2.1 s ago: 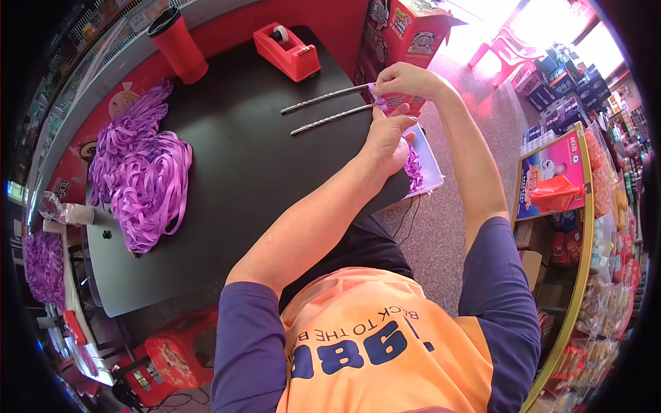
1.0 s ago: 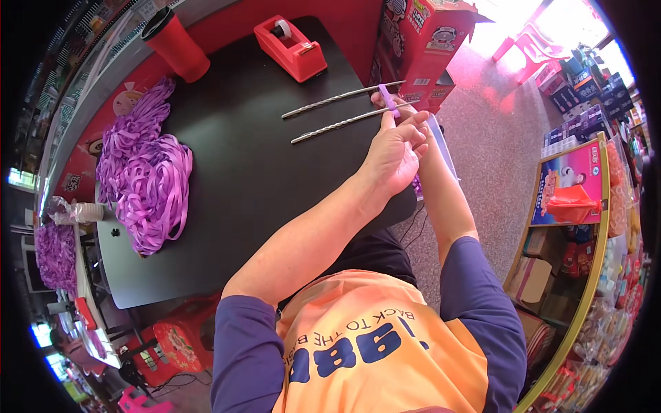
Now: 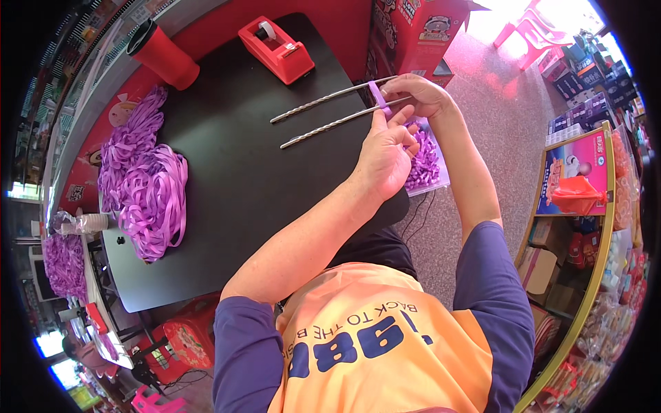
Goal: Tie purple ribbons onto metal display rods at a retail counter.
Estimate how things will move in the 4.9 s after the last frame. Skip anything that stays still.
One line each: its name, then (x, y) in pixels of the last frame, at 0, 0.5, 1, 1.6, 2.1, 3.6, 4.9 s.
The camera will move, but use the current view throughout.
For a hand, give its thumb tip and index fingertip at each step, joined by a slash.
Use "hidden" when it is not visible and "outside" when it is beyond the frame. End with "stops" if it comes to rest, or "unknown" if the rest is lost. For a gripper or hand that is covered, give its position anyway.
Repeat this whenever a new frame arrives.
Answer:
left hand: (412, 136)/(397, 98) (400, 122)/(390, 95) (369, 105)/(399, 100) (372, 105)/(398, 97) (370, 104)/(387, 99) (418, 147)/(393, 94) (366, 148)/(362, 106)
right hand: (388, 86)/(382, 92) (410, 84)/(402, 91) (391, 117)/(392, 109) (388, 115)/(388, 114) (393, 82)/(390, 93) (375, 96)/(389, 91) (369, 95)/(366, 91)

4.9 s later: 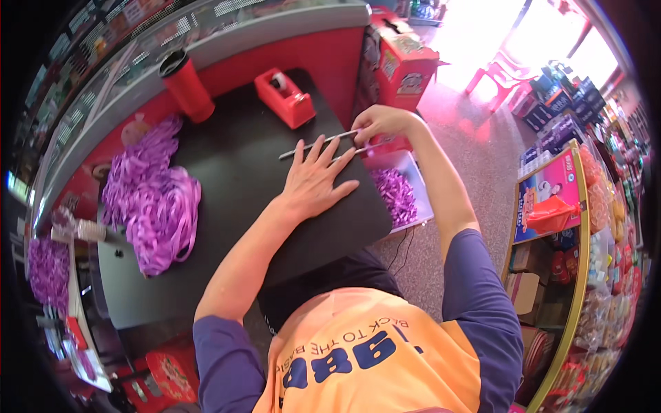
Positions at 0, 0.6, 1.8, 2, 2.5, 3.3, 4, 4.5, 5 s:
purple ribbon: (366, 142) (411, 148) hidden hidden hidden hidden hidden hidden hidden
purple ribbon: hidden hidden hidden hidden (231, 61) (444, 124) (359, 142) (363, 157) (357, 151)
left hand: (355, 182)/(352, 148) (357, 187)/(351, 150) (354, 162)/(357, 142) (357, 161)/(363, 148) (353, 163)/(338, 172) (440, 136)/(441, 135) (373, 120)/(365, 122) (352, 127)/(349, 123) (353, 131)/(350, 130)
right hand: (357, 141)/(354, 138) (401, 136)/(402, 140) (167, 207)/(159, 207) (163, 206)/(160, 204) outside (464, 112)/(454, 118) (383, 134)/(376, 137) (362, 141)/(354, 142) (364, 135)/(358, 130)

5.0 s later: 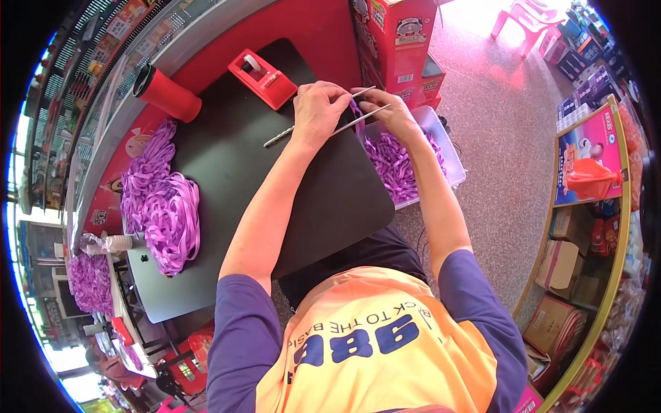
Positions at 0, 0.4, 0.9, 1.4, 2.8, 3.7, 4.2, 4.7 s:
purple ribbon: (358, 120) (362, 122) (363, 126) (363, 130) (389, 168) (338, 63) (372, 113) (386, 142)
right hand: (363, 99)/(358, 94) (362, 118)/(360, 111) (378, 153)/(379, 149) (388, 129)/(385, 126) (428, 249)/(427, 244) outside/(301, 14) (348, 87)/(338, 96) (439, 186)/(415, 192)

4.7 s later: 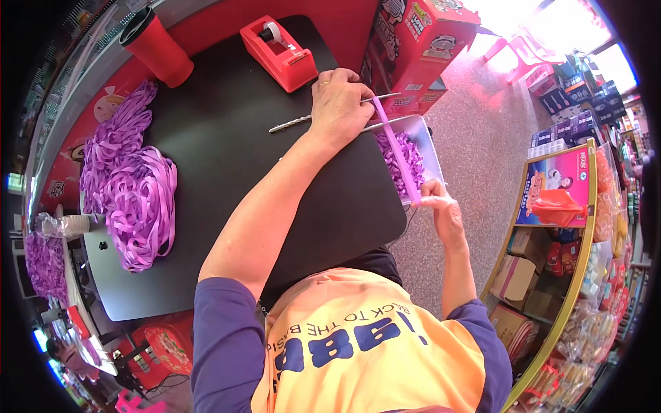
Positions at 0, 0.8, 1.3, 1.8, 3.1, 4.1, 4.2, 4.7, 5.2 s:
purple ribbon: (397, 150) (375, 95) (385, 115) (382, 112) (381, 105) (378, 107) (379, 108) (384, 114) (383, 115)
piece of clear tape: hidden hidden hidden hidden hidden (305, 44) (319, 52) (414, 117) (417, 124)
left hand: (367, 105)/(369, 98) (367, 106)/(368, 98) (367, 106)/(371, 92) (399, 124)/(414, 140) (383, 105)/(412, 100) (380, 103)/(411, 97) (382, 104)/(411, 97) (418, 126)/(402, 114) (419, 132)/(403, 113)
right hand: (442, 202)/(415, 204) (378, 55)/(362, 70) (416, 123)/(392, 132) (416, 104)/(388, 123) (297, 33)/(305, 40) (316, 54)/(320, 58) (316, 56)/(325, 60) (415, 92)/(418, 120) (422, 112)/(420, 129)

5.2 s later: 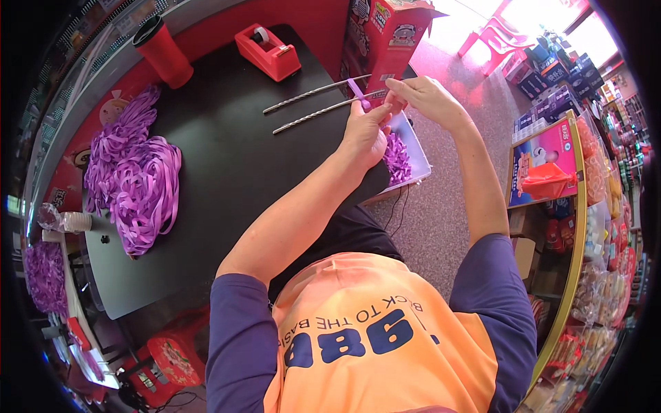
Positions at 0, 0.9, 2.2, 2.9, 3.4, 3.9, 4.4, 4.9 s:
left hand: (391, 102)/(376, 92) (395, 112)/(373, 91) (391, 117)/(376, 95) (387, 119)/(374, 95) stops
right hand: (389, 82)/(392, 101) (371, 82)/(371, 84) (367, 94)/(356, 93) (362, 90)/(352, 93) (348, 97)/(343, 99) (359, 92)/(351, 96) (367, 85)/(359, 91) (378, 79)/(367, 92)

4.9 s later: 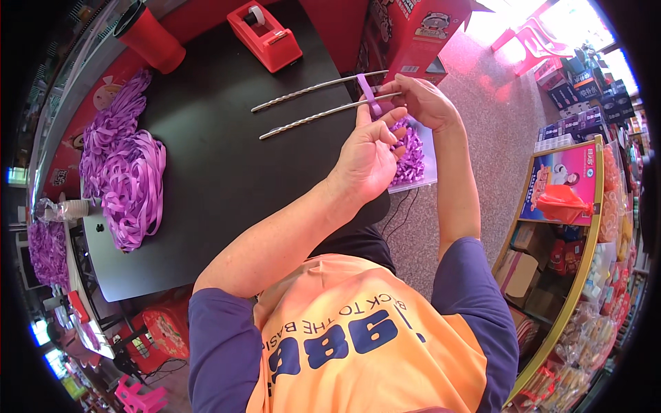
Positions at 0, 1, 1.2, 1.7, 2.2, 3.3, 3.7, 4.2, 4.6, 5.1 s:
left hand: (395, 137)/(382, 93) (363, 103)/(383, 92) (363, 103)/(383, 93) (364, 104)/(380, 93) (364, 105)/(378, 94) (404, 140)/(379, 90) (405, 140)/(379, 91) (402, 135)/(381, 90) (402, 135)/(387, 90) (402, 128)/(399, 101)
right hand: (398, 74)/(383, 87) (375, 119)/(379, 113) (374, 119)/(378, 113) (388, 76)/(386, 85) (373, 89)/(366, 92) (367, 84)/(360, 75) (364, 88)/(362, 86) (383, 84)/(378, 83) (377, 87)/(379, 85) (369, 78)/(375, 89)

